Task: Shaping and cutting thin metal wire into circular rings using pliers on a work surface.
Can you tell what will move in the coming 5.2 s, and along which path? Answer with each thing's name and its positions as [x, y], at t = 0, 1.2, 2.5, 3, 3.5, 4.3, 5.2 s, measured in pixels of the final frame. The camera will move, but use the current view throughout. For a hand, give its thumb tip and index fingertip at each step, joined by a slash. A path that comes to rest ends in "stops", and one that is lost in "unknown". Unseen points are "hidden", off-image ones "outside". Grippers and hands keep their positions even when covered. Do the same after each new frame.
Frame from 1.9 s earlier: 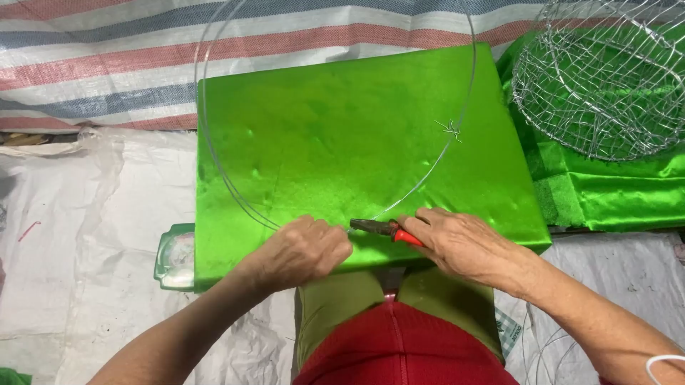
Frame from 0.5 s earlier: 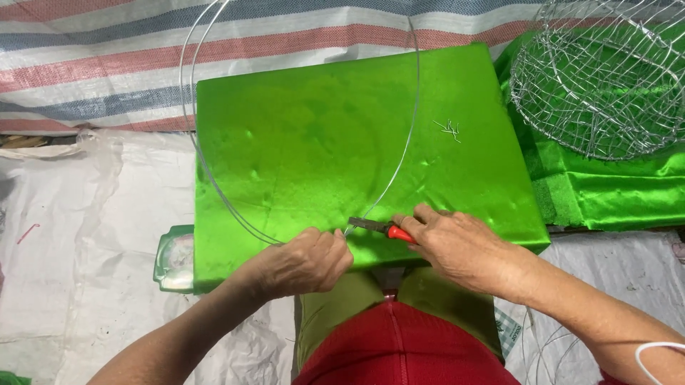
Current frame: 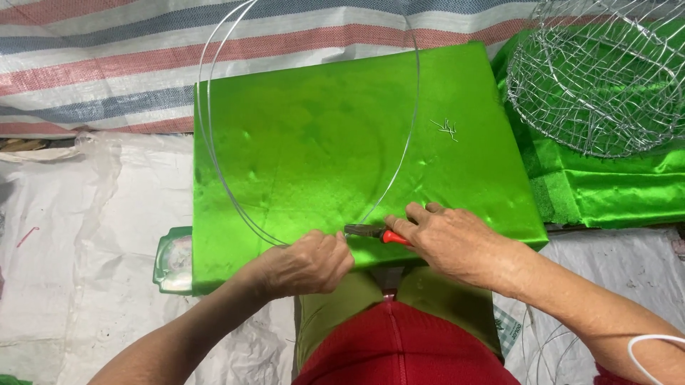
thin silver wire ring: [307, 112] [284, 176] [281, 163] [299, 178] [302, 182] [306, 169] [316, 161]
red-handled pliers: [385, 234] [393, 235] [379, 249] [385, 243] [380, 239] [403, 241] [412, 221]
left hand: [335, 263]/[336, 250] [323, 224]/[320, 228] [334, 226]/[345, 231] [347, 225]/[347, 226] [352, 223]/[350, 223] [373, 227]/[371, 222] [351, 196]/[354, 201]
right hand: [413, 244]/[390, 220] [400, 256]/[380, 229] [384, 269]/[367, 251] [389, 262]/[374, 242] [391, 262]/[374, 240] [411, 262]/[396, 253] [415, 249]/[398, 224]

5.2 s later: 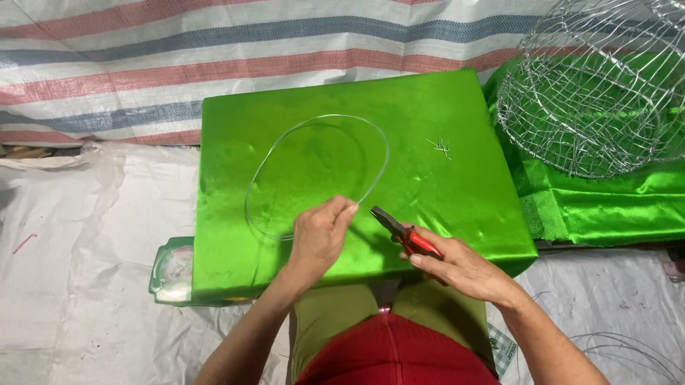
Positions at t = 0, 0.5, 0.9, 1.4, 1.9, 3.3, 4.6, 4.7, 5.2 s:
thin silver wire ring: [317, 176] [298, 181] [305, 183] [301, 153] [322, 128] [333, 168] [368, 192] [357, 188] [354, 173]
red-handled pliers: [407, 235] [386, 169] [387, 169] [416, 162] [425, 165] [396, 213] [386, 226] [382, 227] [384, 234]
left hand: [349, 210]/[352, 215] [363, 189]/[356, 196] [362, 187]/[357, 208] [371, 182]/[368, 160] [345, 173]/[352, 171] [353, 204]/[365, 207] [342, 233]/[350, 249] [333, 220]/[342, 233] [321, 200]/[326, 214]
right hand: [409, 262]/[394, 238] [378, 192]/[379, 172] [385, 192]/[382, 172] [387, 188]/[397, 165] [402, 188]/[402, 170] [401, 236]/[391, 210] [399, 246]/[375, 231] [398, 247]/[376, 227] [395, 260]/[374, 234]

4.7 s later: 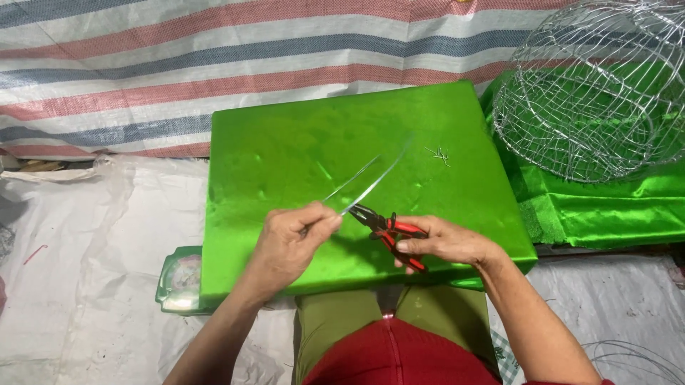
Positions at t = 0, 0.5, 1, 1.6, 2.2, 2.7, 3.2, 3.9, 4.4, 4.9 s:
thin silver wire ring: [359, 189] [356, 175] [355, 173] [281, 195] [275, 157] [305, 175] [306, 208] [308, 206] [307, 218] [327, 216]
red-handled pliers: [384, 229] [386, 234] [374, 236] [404, 248] [387, 272] [398, 254] [393, 265] [394, 262] [400, 273] [400, 275]
left hand: [337, 219]/[345, 232] [325, 201]/[330, 215] [328, 204]/[332, 213] [338, 244]/[331, 242] [314, 267]/[320, 253] [330, 280]/[331, 268] [337, 292]/[342, 283] [327, 293]/[339, 276] [335, 305]/[341, 293] [342, 296]/[353, 291]
right hand: [400, 248]/[378, 230] [396, 259]/[376, 234] [385, 266]/[364, 244] [417, 273]/[402, 271] [401, 293]/[393, 296] [417, 274]/[392, 258] [417, 281]/[386, 266] [415, 274]/[392, 261] [421, 285]/[392, 274] [422, 288]/[394, 275]

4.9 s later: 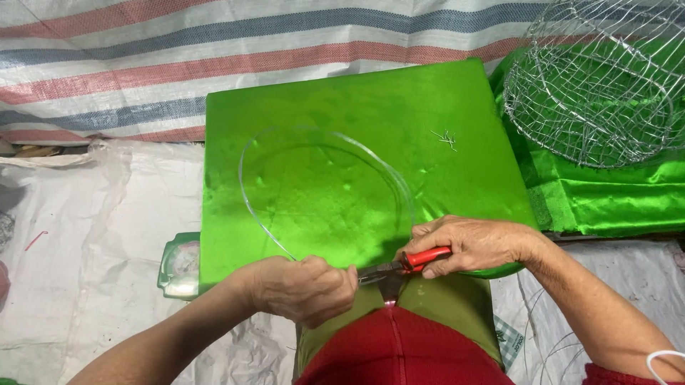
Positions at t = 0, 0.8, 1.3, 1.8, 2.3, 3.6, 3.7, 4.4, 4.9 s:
thin silver wire ring: [326, 203] [336, 145] [317, 111] [319, 99] [327, 104] [340, 117] [343, 116] [340, 115] [332, 93]
red-handled pliers: [402, 264] [405, 192] [400, 138] [372, 162] [386, 170] [395, 172] [396, 174] [401, 173] [402, 184]
left hand: [342, 286]/[354, 281] [351, 200]/[352, 202] [343, 136]/[345, 140] [335, 135]/[345, 140] [350, 150]/[356, 152] [363, 162]/[367, 171] [367, 166]/[372, 172] [362, 158]/[368, 158] [340, 141]/[352, 142]
right hand: [425, 278]/[396, 263] [441, 190]/[403, 181] [418, 149]/[402, 131] [380, 183]/[372, 155] [388, 194]/[385, 164] [403, 196]/[393, 169] [402, 199]/[392, 171] [407, 201]/[399, 170] [411, 205]/[403, 182]

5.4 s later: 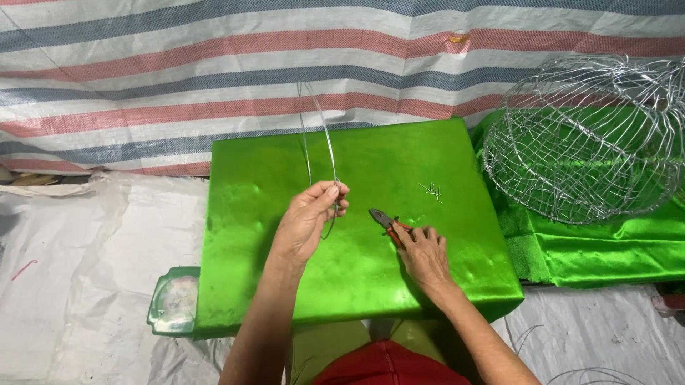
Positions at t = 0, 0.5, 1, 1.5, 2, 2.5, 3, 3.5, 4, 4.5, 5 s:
thin silver wire ring: [319, 160] [347, 164] [349, 167] [352, 169] [353, 170] [359, 178] [357, 177] [358, 177] [362, 175] [354, 172] [341, 173]
left hand: [332, 190]/[343, 185] [371, 198]/[377, 198] [382, 199]/[390, 204] [390, 201]/[396, 204] [384, 215]/[388, 211] [390, 219]/[393, 219] [373, 208]/[388, 212] [376, 217]/[388, 209] [370, 231]/[375, 223] [378, 214]/[379, 197] [362, 209]/[374, 197]
right hand: [403, 253]/[397, 229] [386, 197]/[380, 185] [391, 202]/[390, 198] [392, 204]/[393, 201] [399, 204]/[400, 200] [398, 204]/[396, 199] [396, 198]/[395, 195] [402, 202]/[398, 195] [410, 202]/[409, 197] [392, 237]/[404, 212] [410, 244]/[408, 225]

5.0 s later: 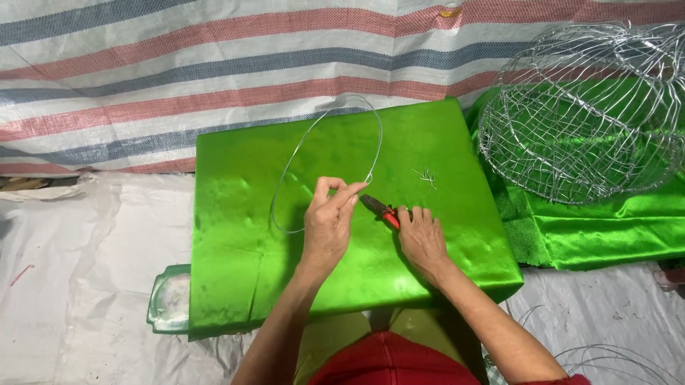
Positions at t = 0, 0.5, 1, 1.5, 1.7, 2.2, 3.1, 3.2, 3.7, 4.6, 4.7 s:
thin silver wire ring: [326, 164] [324, 165] [326, 165] [330, 167] [329, 167] [325, 166] [310, 166] [309, 166] [312, 170] [299, 175] [307, 175]
red-handled pliers: [390, 215] [404, 203] [385, 217] [388, 219] [389, 217] [391, 211] [394, 214] [394, 215] [393, 219] [409, 196] [408, 193]
left hand: [351, 199]/[363, 186] [347, 201]/[358, 189] [348, 207]/[359, 196] [353, 212]/[362, 200] [351, 212]/[361, 198] [353, 206]/[361, 192] [344, 191]/[349, 176] [343, 192]/[355, 183] [360, 203]/[363, 194] [327, 190]/[333, 182] [332, 193]/[340, 186]
right hand: [406, 231]/[403, 212] [404, 228]/[402, 212] [390, 240]/[383, 214] [390, 244]/[384, 219] [394, 241]/[389, 213] [400, 226]/[396, 201] [402, 235]/[399, 209] [399, 235]/[398, 210] [398, 209]/[395, 193] [404, 219]/[404, 192] [404, 218]/[404, 186]

